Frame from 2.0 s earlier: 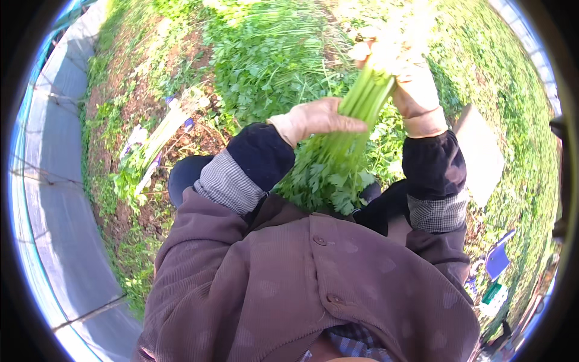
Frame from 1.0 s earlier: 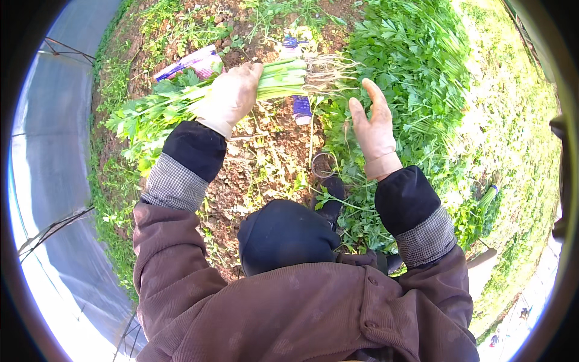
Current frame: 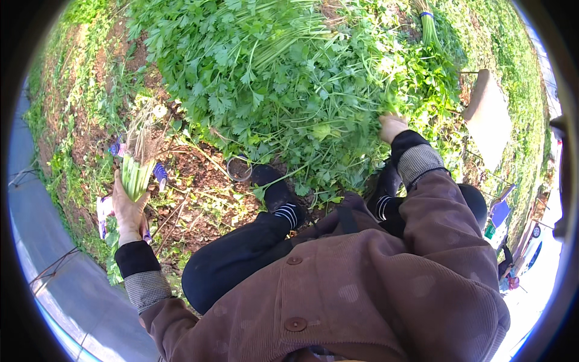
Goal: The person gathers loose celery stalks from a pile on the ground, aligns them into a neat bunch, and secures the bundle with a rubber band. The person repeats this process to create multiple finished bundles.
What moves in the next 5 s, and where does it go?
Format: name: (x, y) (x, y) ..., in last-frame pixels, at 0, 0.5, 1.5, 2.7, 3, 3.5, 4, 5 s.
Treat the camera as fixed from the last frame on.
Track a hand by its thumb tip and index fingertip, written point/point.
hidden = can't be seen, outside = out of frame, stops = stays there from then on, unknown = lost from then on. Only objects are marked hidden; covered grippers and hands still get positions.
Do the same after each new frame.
left hand: (145, 193)/(115, 169) (281, 121)/(294, 90) (327, 206)/(337, 192) (275, 172)/(272, 161) (306, 130)/(307, 116) (282, 28)/(283, 19) (277, 1)/outside (275, 21)/(271, 8)
right hand: (379, 132)/(380, 118) (334, 129)/(331, 107) (394, 137)/(389, 120) (415, 166)/(412, 160) (354, 91)/(353, 74) (425, 166)/(425, 159) (320, 50)/(307, 50) (305, 40)/(300, 43)

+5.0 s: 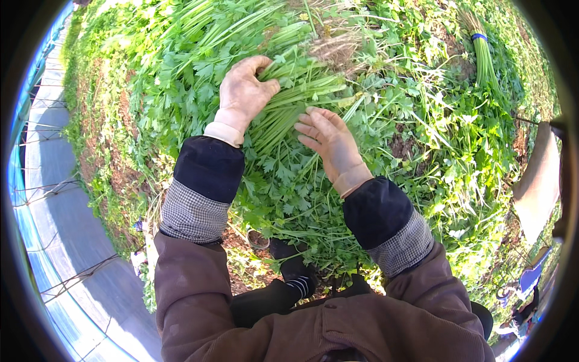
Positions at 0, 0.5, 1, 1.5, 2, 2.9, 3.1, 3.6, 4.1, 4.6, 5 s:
celery bunch with roots: (262, 80) (270, 85) (261, 82) (280, 105) (286, 130) (367, 270) (375, 310) outside (385, 346) (393, 243) (391, 227)
left hand: (276, 84)/(270, 64) (288, 108)/(287, 73) (265, 97)/(258, 74) (283, 109)/(289, 82) (294, 107)/(298, 105) (425, 271)/(437, 198) (438, 320)/(466, 257) (381, 318)/(378, 240) (407, 345)/(416, 320) (402, 291)/(391, 233) (353, 214)/(349, 200)
right hand: (315, 112)/(312, 111) (313, 95)/(321, 92) (291, 89)/(301, 76) (314, 98)/(306, 91) (305, 125)/(298, 114) (350, 240)/(343, 225) (360, 261)/(351, 238) unknown

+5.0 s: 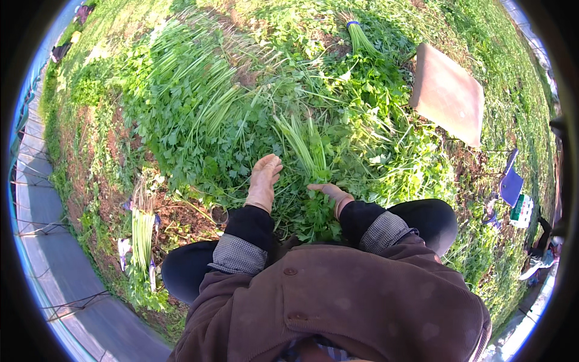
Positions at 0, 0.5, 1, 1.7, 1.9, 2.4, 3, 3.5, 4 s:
celery bunch with roots: (315, 170) (323, 175) (325, 164) (356, 164) (363, 163) (366, 161) (341, 130) (343, 118) (336, 149)
left hand: (274, 158)/(273, 155) (295, 171)/(293, 174) (230, 124)/(242, 120) (259, 116)/(266, 113) (202, 122)/(210, 122) (213, 124)/(226, 121) (209, 132)/(218, 128) (298, 164)/(294, 164) (340, 143)/(334, 142)
right hand: (303, 181)/(302, 178) (310, 177)/(313, 182) (350, 200)/(346, 183) (393, 198)/(384, 170) (409, 202)/(397, 171) (417, 189)/(404, 160) (383, 148)/(370, 121) (345, 135)/(352, 128) (342, 158)/(351, 148)

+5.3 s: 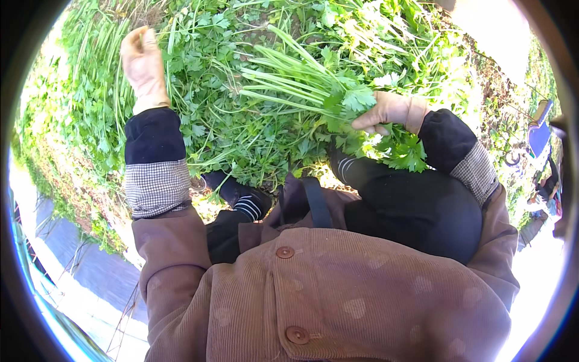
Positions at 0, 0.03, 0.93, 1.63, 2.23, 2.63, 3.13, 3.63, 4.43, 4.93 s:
celery bunch with roots: (327, 95) (327, 96) (335, 96) (335, 94) (334, 95) (338, 95) (341, 92) (342, 96) stops
left hand: (162, 24)/(158, 24) (183, 27)/(175, 21) (299, 58)/(299, 55) (283, 68)/(268, 63) (206, 17)/(208, 16) (291, 59)/(294, 60) (273, 76)/(261, 58) (177, 52)/(179, 51) (268, 60)/(267, 62) (280, 59)/(265, 49)
right hand: (353, 129)/(355, 124) (353, 129)/(354, 124) (350, 123)/(350, 120) (360, 124)/(366, 127) (360, 125)/(362, 126) (362, 122)/(362, 124) (364, 115)/(358, 122) (365, 126)/(357, 127) (364, 127)/(358, 126) (364, 130)/(356, 132)

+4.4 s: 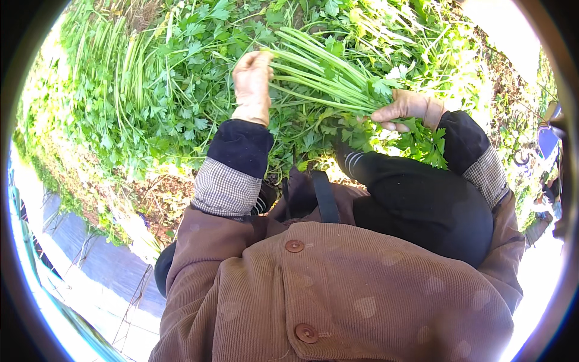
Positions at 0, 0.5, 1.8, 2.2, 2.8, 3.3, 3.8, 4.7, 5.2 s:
celery bunch with roots: (351, 89) (348, 92) (340, 77) (328, 45) (334, 31) (320, 79) (227, 202) (249, 218) hidden
left hand: (270, 51)/(269, 53) (282, 50)/(267, 40) (309, 23)/(320, 20) outside (178, 1)/outside unknown
right hand: (371, 121)/(365, 120) (370, 124)/(362, 126) (362, 136)/(351, 125) (327, 70)/(317, 76) (341, 54)/(340, 50) (331, 138)/(346, 77) (257, 204)/(225, 206) (251, 190)/(204, 194) unknown

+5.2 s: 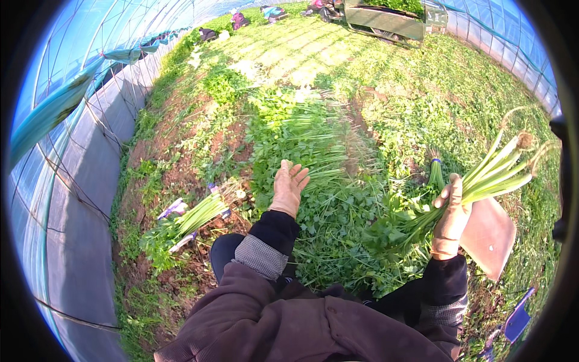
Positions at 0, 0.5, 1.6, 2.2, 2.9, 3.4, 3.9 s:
celery bunch with roots: (443, 208) (361, 224) (361, 236) (361, 236) (363, 242) (366, 241) (370, 239)
left hand: (284, 156)/(293, 162) (318, 154)/(334, 162) (374, 208)/(380, 204) (375, 210)/(380, 206) (374, 205)/(381, 203) (373, 207)/(379, 206) (362, 188)/(367, 189)
right hand: (444, 184)/(438, 181) (363, 218)/(362, 225) (384, 187)/(374, 182) (388, 188)/(380, 189) (382, 192)/(377, 186) (392, 187)/(385, 183) (401, 184)/(396, 182)

